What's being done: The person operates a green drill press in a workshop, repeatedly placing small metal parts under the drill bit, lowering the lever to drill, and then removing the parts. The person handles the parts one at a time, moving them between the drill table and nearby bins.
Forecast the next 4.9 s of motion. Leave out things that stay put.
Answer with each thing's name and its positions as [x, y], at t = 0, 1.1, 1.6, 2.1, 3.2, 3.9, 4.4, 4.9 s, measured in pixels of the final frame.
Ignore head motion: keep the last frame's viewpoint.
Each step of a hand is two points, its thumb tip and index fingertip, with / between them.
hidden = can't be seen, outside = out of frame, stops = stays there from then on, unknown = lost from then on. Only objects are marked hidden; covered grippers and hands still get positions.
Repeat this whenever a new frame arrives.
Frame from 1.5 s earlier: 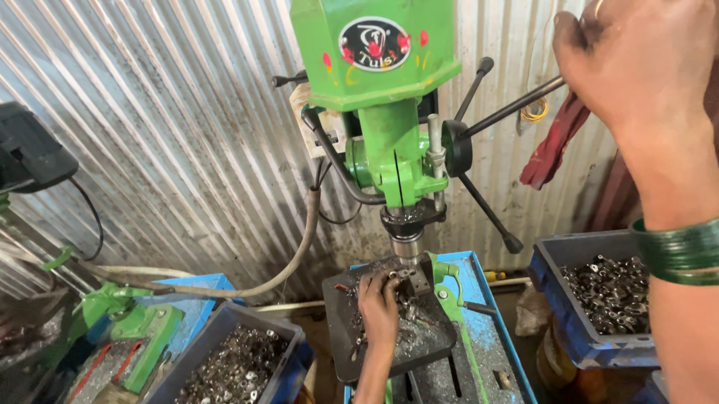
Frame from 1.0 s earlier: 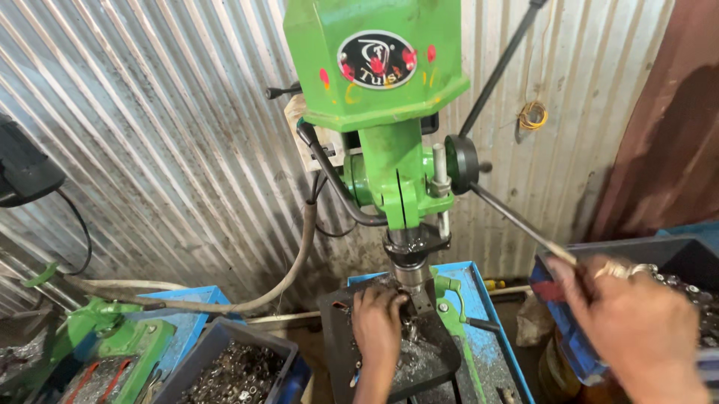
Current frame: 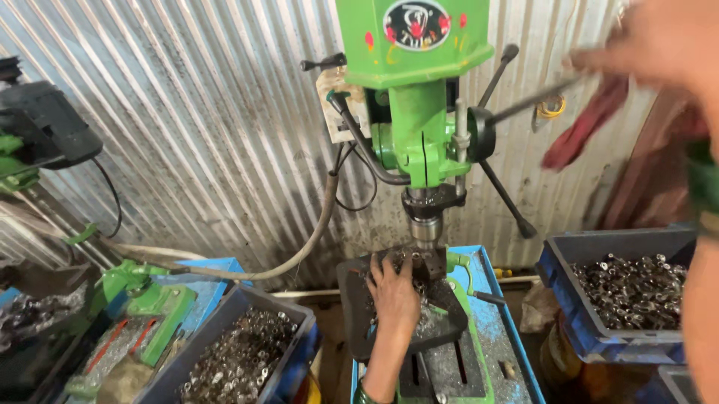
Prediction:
drill press feed lever: [537, 99] [541, 188] [544, 69] [537, 74] [527, 203] [553, 160] [568, 101] [557, 102]
red cloth rag: [584, 126] [571, 242] [586, 83] [572, 90] [546, 245] [586, 210] [606, 138] [593, 140]
small metal part: hidden hidden [391, 271] [411, 263] hidden hidden hidden hidden
left hand: [406, 288]/[408, 254] [408, 296]/[409, 259] [402, 273]/[399, 269] [404, 265]/[408, 274] [407, 266]/[395, 264] [412, 266]/[400, 264] [318, 291]/[307, 294] [385, 268]/[377, 258]
right hand: [586, 89]/[614, 82] [598, 212]/[611, 219] [586, 24]/[609, 43] [586, 16]/[616, 41] [562, 243]/[579, 245] [621, 155]/[641, 177] [608, 37]/[615, 49] [612, 30]/[633, 44]

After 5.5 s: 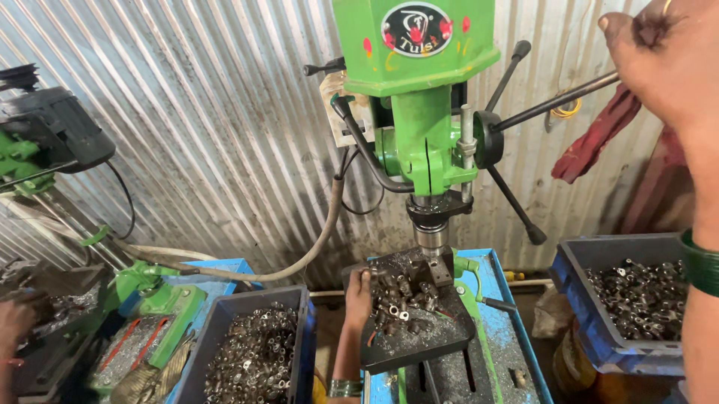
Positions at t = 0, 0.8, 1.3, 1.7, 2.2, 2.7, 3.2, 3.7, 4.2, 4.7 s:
drill press feed lever: [556, 102] [561, 101] [565, 100] [577, 96] [583, 96] [573, 101] [567, 104] [568, 103] [561, 106] [539, 208]
red cloth rag: [593, 140] [599, 137] [606, 135] [618, 132] [624, 129] [614, 136] [603, 141] [607, 140] [601, 142] [561, 270]
small metal part: hidden hidden hidden hidden [378, 335] [372, 314] [367, 304] [376, 284] [423, 268] hidden
left hand: [371, 264]/[372, 262] [409, 300]/[400, 284] [413, 283]/[405, 273] [353, 338]/[331, 312] [390, 341]/[381, 324] [383, 319]/[374, 308] [378, 310]/[368, 301] [383, 297]/[373, 283] [428, 277]/[423, 266] [412, 280]/[414, 272]
right hand: [619, 30]/[640, 63] [626, 26]/[649, 60] [632, 29]/[658, 45] [626, 12]/[638, 37] [630, 12]/[639, 37] [643, 28]/[658, 49] [639, 40]/[660, 54] [636, 35]/[656, 59] [621, 36]/[650, 64] [578, 252]/[605, 262]

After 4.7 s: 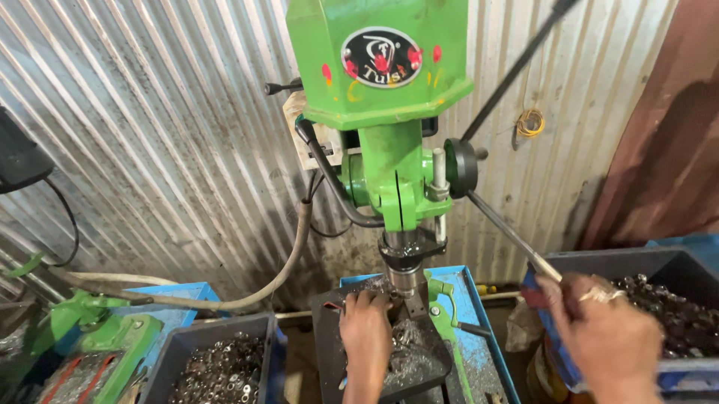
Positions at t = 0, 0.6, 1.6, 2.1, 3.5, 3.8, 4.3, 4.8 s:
drill press feed lever: [511, 235] [509, 234] [505, 228] [530, 159] [512, 238] [510, 234] [534, 93] [523, 227]
red cloth rag: [535, 299] [532, 290] [531, 276] [590, 221] hidden [535, 295] [594, 121] [545, 286]
left hand: [384, 308]/[386, 299] [379, 333]/[385, 292] [379, 312]/[387, 291] [384, 305]/[380, 298] [387, 298]/[376, 298] [386, 298]/[375, 297] [392, 293]/[379, 293] [395, 293]/[381, 291]
right hand: [550, 281]/[577, 291] [550, 280]/[567, 284] [557, 269]/[560, 261] [586, 132]/[623, 146] [560, 284]/[569, 281] [561, 283]/[566, 279] [585, 18]/[599, 31] [584, 279]/[580, 281]

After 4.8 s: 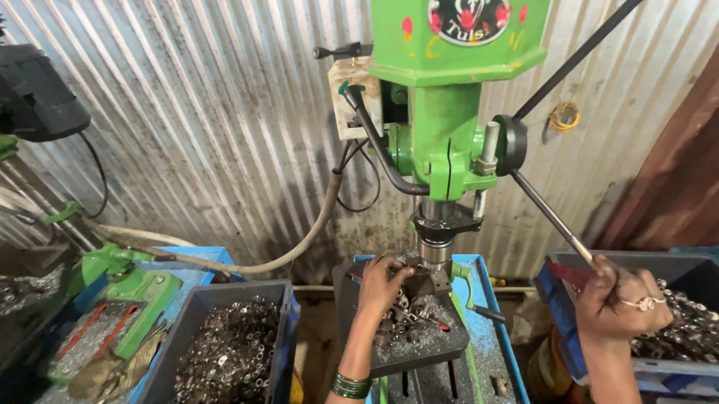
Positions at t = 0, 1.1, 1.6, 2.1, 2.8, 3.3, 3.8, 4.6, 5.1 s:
drill press feed lever: [552, 215] [584, 124] [583, 128] [577, 160] [538, 229] [552, 212] [576, 75] [571, 175] [543, 231]
red cloth rag: [567, 275] [632, 181] [633, 185] [627, 227] [565, 290] [578, 290] [643, 107] [605, 254] [562, 283]
small metal part: hidden hidden [386, 277] [414, 269] hidden hidden hidden hidden hidden
small metal part: hidden hidden hidden hidden hidden hidden [396, 279] [408, 267] hidden
left hand: [411, 272]/[398, 268] [377, 298]/[389, 285] [387, 284]/[386, 272] [415, 276]/[408, 267] [396, 306]/[400, 273] [401, 307]/[405, 265] [404, 281]/[397, 272] [402, 270]/[395, 267] [400, 276]/[391, 274]
right hand: [609, 270]/[604, 273] [674, 69]/[669, 94] [672, 66]/[680, 96] [651, 157]/[669, 171] [591, 282]/[591, 272] [615, 239]/[621, 255] [634, 2]/[657, 23] [640, 174]/[657, 184] [602, 288]/[602, 272]

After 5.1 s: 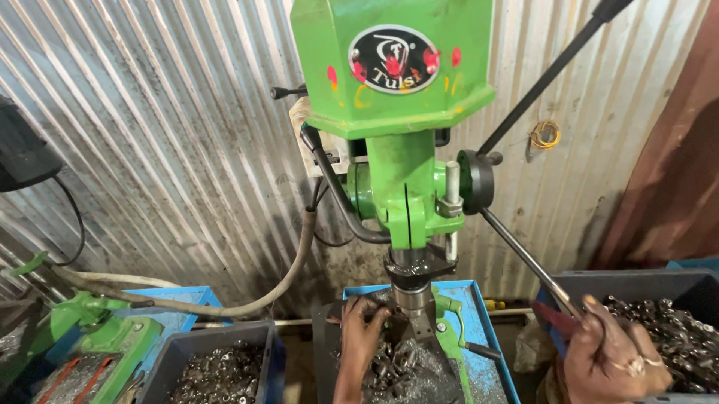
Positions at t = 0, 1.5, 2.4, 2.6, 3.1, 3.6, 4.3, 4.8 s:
drill press feed lever: [529, 261] hidden [552, 103] [550, 102] [558, 100] [549, 105] [548, 110] [550, 123]
red cloth rag: [554, 318] hidden [612, 136] [609, 136] [621, 136] [610, 145] [609, 148] [611, 166]
left hand: [387, 312]/[378, 310] [372, 324]/[354, 314] outside outside [13, 328]/outside [306, 399]/[285, 365] [390, 306]/[384, 297] [399, 306]/[394, 298]

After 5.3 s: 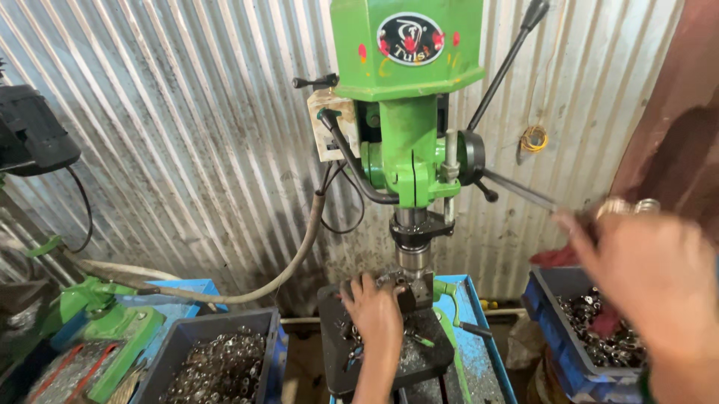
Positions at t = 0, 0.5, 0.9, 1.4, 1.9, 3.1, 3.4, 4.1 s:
drill press feed lever: [522, 191] [511, 226] [516, 211] [526, 94] [522, 97] [529, 157] [514, 214] [527, 213]
red cloth rag: [558, 256] [523, 274] [538, 279] [566, 115] [558, 115] [567, 205] [529, 275] [549, 266]
left hand: [398, 290]/[391, 283] [391, 315]/[382, 284] [396, 322]/[386, 282] [388, 299]/[379, 287] [386, 312]/[357, 278] [395, 283]/[389, 287] [368, 312]/[337, 291] [360, 327]/[323, 309]
right hand: [561, 219]/[609, 236] [540, 262]/[557, 275] [549, 243]/[581, 263] [553, 43]/[585, 52] [547, 36]/[580, 37] [570, 133]/[606, 148] [558, 256]/[567, 262] [588, 230]/[589, 230]

